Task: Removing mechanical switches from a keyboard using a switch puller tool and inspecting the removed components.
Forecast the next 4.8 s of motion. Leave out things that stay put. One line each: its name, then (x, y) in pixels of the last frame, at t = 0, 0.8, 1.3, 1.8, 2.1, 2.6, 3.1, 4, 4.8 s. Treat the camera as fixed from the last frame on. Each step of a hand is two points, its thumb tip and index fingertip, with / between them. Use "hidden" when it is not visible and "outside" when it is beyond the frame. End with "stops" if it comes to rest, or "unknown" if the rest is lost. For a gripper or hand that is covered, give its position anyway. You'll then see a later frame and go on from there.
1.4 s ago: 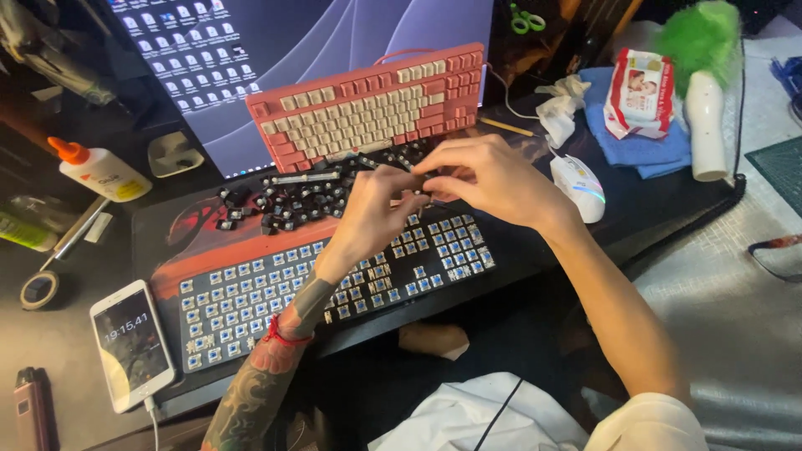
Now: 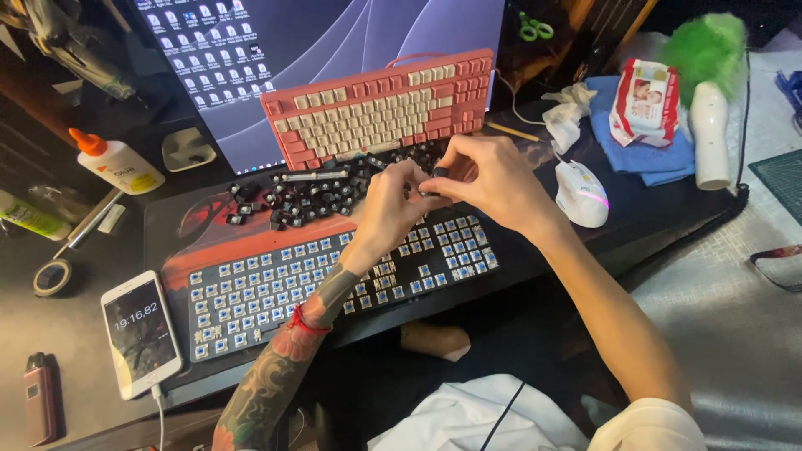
black-handled screwdriver: (436, 175) (437, 186) (439, 196) (431, 199) (431, 199) (431, 203) (435, 208) (509, 172) (509, 172)
black keyboard with exposed blue switches: (341, 278) (341, 278) (341, 278) (341, 278) (341, 278) (341, 278) (341, 278) (347, 281) (400, 264)
left hand: (451, 199)/(427, 188) (365, 334)/(328, 233) (355, 329)/(314, 231) (355, 328)/(317, 230) (355, 327)/(319, 230) (357, 327)/(325, 229) (358, 329)/(326, 229) (355, 330)/(324, 234) (408, 307)/(390, 259)
right hand: (427, 186)/(439, 171) (445, 179)/(432, 164) (464, 196)/(436, 179) (417, 184)/(456, 181) (408, 176)/(459, 182) (469, 185)/(431, 182) (424, 196)/(465, 186) (518, 254)/(514, 232) (522, 203)/(513, 193)

